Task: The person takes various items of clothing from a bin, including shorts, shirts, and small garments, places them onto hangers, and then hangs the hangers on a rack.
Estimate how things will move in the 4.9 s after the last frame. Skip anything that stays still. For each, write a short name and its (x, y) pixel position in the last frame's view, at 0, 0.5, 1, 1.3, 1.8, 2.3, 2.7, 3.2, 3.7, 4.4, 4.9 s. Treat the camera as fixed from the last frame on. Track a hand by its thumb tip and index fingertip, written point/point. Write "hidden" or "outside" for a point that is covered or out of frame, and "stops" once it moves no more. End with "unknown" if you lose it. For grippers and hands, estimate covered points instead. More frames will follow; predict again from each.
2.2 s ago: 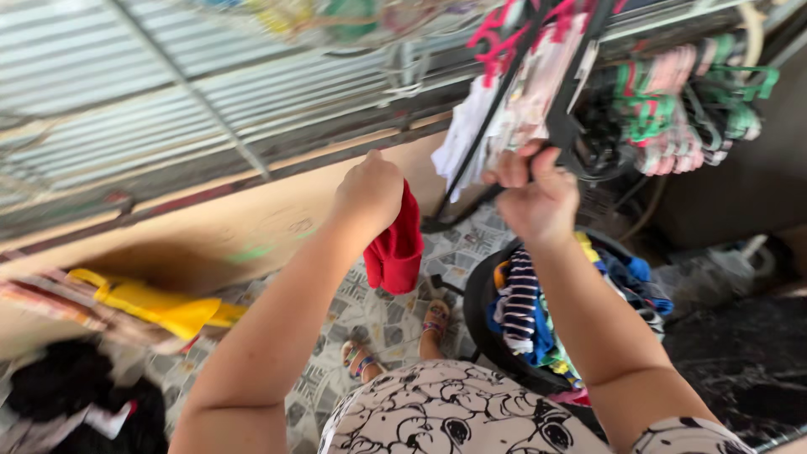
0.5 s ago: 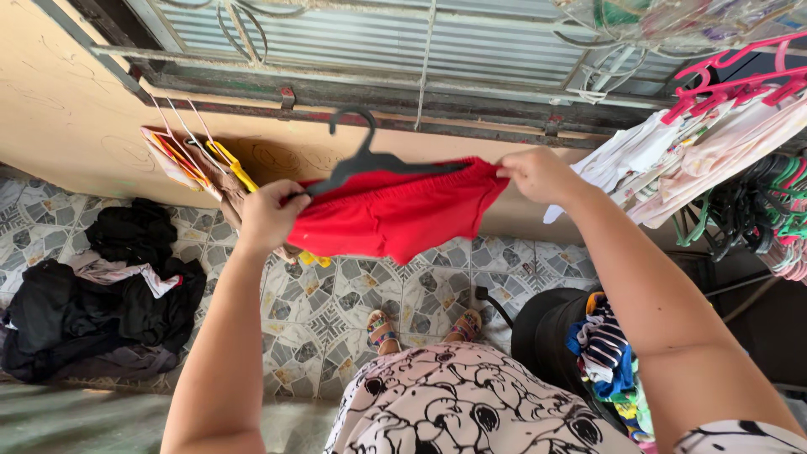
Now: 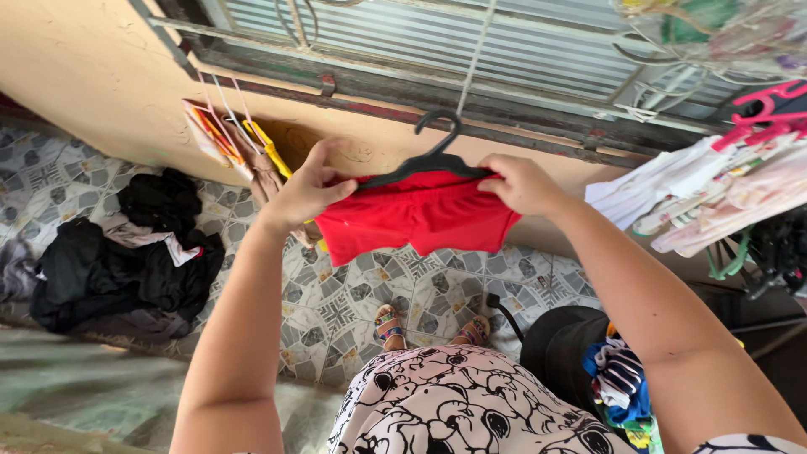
red shorts: (419, 218) (391, 216) (374, 180) (276, 139) (264, 143) (408, 190) stops
black plastic hanger: (429, 161) (400, 169) (349, 161) (290, 117) (280, 125) (280, 125) hidden hidden hidden hidden hidden
navy and white striped garment: (618, 370) (618, 370) (618, 370) (618, 370) (618, 370) (618, 370) (618, 370) (618, 370) (675, 353) (696, 384) (697, 387)
left hand: (349, 184)/(347, 152) (317, 201)/(314, 203) (320, 226)/(318, 198) (307, 227)/(307, 207) (302, 233)/(303, 207) (315, 162)/(314, 136) (340, 216)/(330, 189) (565, 311)/(585, 286) (601, 327)/(615, 310) (607, 325)/(619, 304) (591, 370)/(650, 347)
right hand: (479, 187)/(479, 168) (464, 199)/(466, 193) (379, 171)/(385, 168) (312, 141)/(305, 123) (311, 189)/(291, 166) (378, 225)/(367, 211) (477, 225)/(470, 208) (633, 330)/(650, 309) (679, 402)/(692, 392) (708, 429)/(720, 419) (697, 385)/(693, 382)

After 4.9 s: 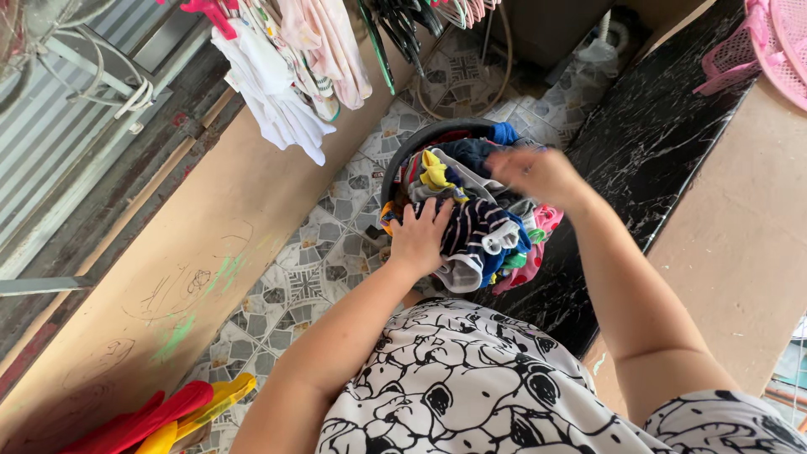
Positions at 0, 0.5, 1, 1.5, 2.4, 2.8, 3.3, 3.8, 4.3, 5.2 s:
black shorts with pink print: hidden hidden hidden hidden (471, 159) (471, 159) (471, 159) (456, 176) (465, 173) (473, 190)
navy and white striped garment: (474, 237) (476, 259) (475, 252) (467, 258) stops
pale yellow garment: hidden (435, 170) (435, 170) (441, 170) (464, 236) (466, 239) (471, 260) (464, 258) (465, 266) hidden
royal blue garment: (504, 134) (504, 134) (504, 134) (504, 134) (504, 134) (504, 205) (499, 221) (477, 215) stops
left hand: (450, 262)/(453, 198) (448, 241)/(470, 210) (444, 256)/(461, 211) (438, 258)/(456, 218) (452, 251)/(481, 222) (449, 257)/(467, 236) (440, 278)/(461, 252) (438, 270)/(455, 248) (443, 270)/(457, 254) (437, 266)/(448, 260)
right hand: (502, 178)/(501, 173) (461, 221)/(459, 210) (467, 168)/(468, 173) (462, 179)/(456, 160) (485, 247)/(479, 247) (461, 202)/(466, 186) (471, 204)/(463, 198) (455, 202)/(472, 191) (470, 197)/(472, 187) (473, 230)/(476, 215)

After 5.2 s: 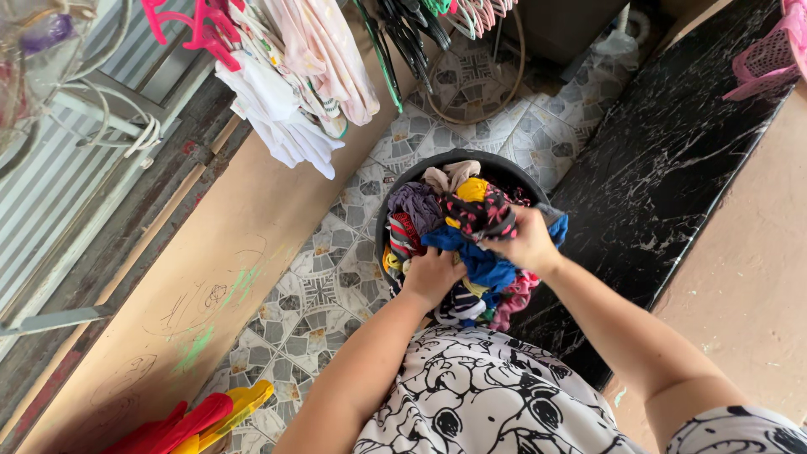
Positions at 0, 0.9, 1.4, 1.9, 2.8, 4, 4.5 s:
black shorts with pink print: (483, 216) (496, 227) (498, 220) (480, 249) (472, 253) (466, 271) (463, 271)
golden yellow garment: (472, 190) (472, 190) (472, 190) (472, 190) (480, 198) (496, 207) (472, 210)
left hand: (448, 276)/(458, 269) (485, 272)/(493, 225) (450, 250)/(465, 210) (476, 306)/(466, 244) (439, 264)/(449, 246) (485, 215)/(449, 184) (452, 254)/(385, 219)
right hand: (483, 242)/(487, 226) (508, 242)/(483, 236) (519, 278)/(534, 273) (486, 218)/(502, 223) (481, 207)/(481, 184) (466, 297)/(457, 257) (482, 169)/(474, 192)

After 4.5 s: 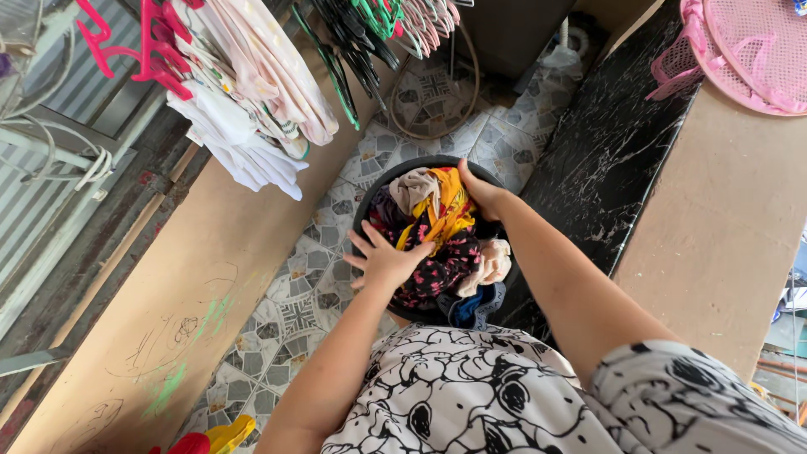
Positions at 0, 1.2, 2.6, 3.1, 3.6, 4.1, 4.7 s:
black shorts with pink print: (441, 265) (413, 270) (444, 237) (457, 252) (427, 254) (429, 241) (414, 279)
golden yellow garment: (444, 206) (415, 218) (436, 215) (436, 215) (436, 215) (436, 215) (437, 196)
orange and red patterned garment: hidden (473, 198) (491, 187) (466, 185) (535, 161) (480, 265) (476, 265)
left hand: (430, 250)/(364, 224) (387, 252)/(353, 207) (425, 239)/(420, 227) (459, 283)/(461, 270) (414, 283)/(400, 260) (425, 267)/(397, 215) (372, 318)/(384, 287)
right hand: (452, 171)/(448, 195) (439, 220)/(460, 212) (480, 261)/(487, 240) (476, 213)/(455, 181) (526, 156)/(527, 145) (474, 240)/(456, 212) (453, 194)/(452, 151)

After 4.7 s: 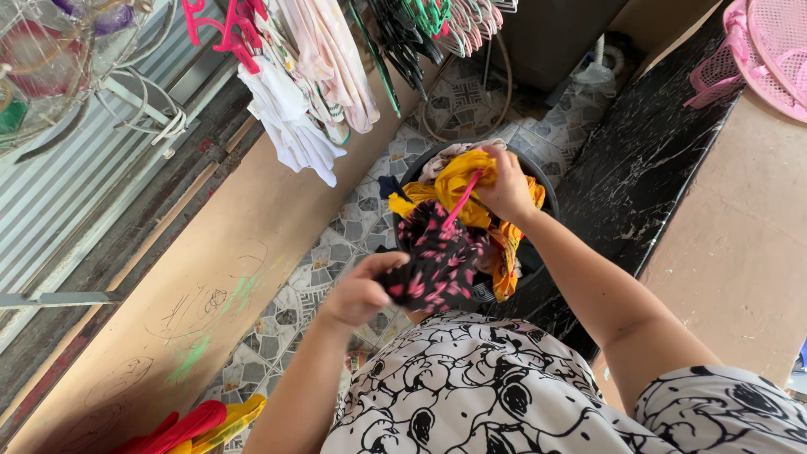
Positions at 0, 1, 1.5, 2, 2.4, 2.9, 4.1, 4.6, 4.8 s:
black shorts with pink print: (436, 259) (402, 298) (279, 320) (142, 371) (255, 321) (266, 273) (301, 354) (248, 301) (235, 263)
golden yellow garment: (464, 183) (469, 182) (475, 176) (408, 250) stops
left hand: (392, 294)/(406, 265) (375, 338)/(378, 296) (151, 349)/(140, 334) (149, 332)/(135, 312) (162, 343)/(190, 329) (238, 346)/(235, 336) (189, 448)/(249, 378) (239, 437)/(220, 390) (220, 378)/(192, 313)
right hand: (475, 191)/(478, 149) (447, 295)/(398, 274) (420, 215)/(413, 197) (329, 219)/(324, 198) (314, 272)/(310, 276) (316, 206)/(296, 206) (379, 284)/(355, 282) (377, 209)/(367, 195) (332, 188)/(314, 177)

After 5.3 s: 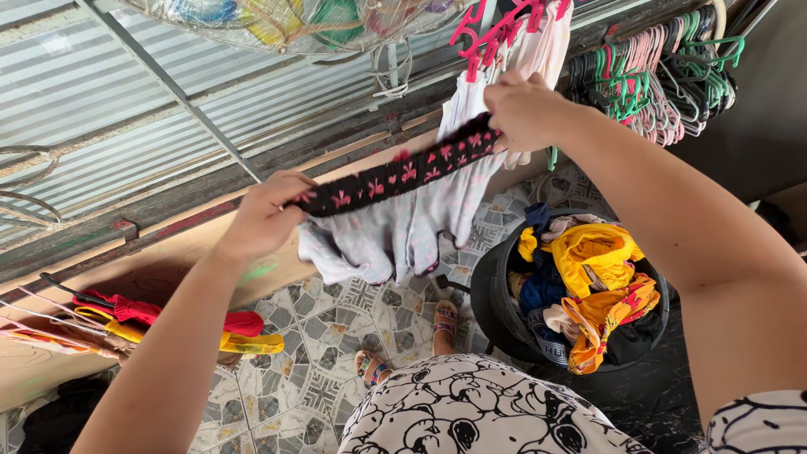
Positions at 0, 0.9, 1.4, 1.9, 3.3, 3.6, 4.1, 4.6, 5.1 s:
black plastic hanger: hidden hidden hidden hidden (682, 183) (702, 153) (485, 148) (456, 104) (263, 174)
black shorts with pink print: (397, 208) (435, 222) (435, 184) (427, 218) (454, 217) (452, 221) (421, 193) (304, 249) (271, 268)
left hand: (297, 211)/(312, 193) (439, 169)/(400, 98) (454, 95)/(450, 64) (388, 194)/(399, 190) (483, 164)/(472, 169) (486, 159)/(476, 171) (377, 110)/(400, 140) (305, 179)/(323, 168) (213, 219)/(228, 205)
right hand: (502, 157)/(497, 138) (447, 149)/(429, 142) (470, 186)/(464, 168) (503, 195)/(497, 194) (744, 253)/(754, 245) (779, 287)/(775, 282) (558, 243)/(534, 206) (478, 128)/(462, 118) (337, 169)/(317, 168)

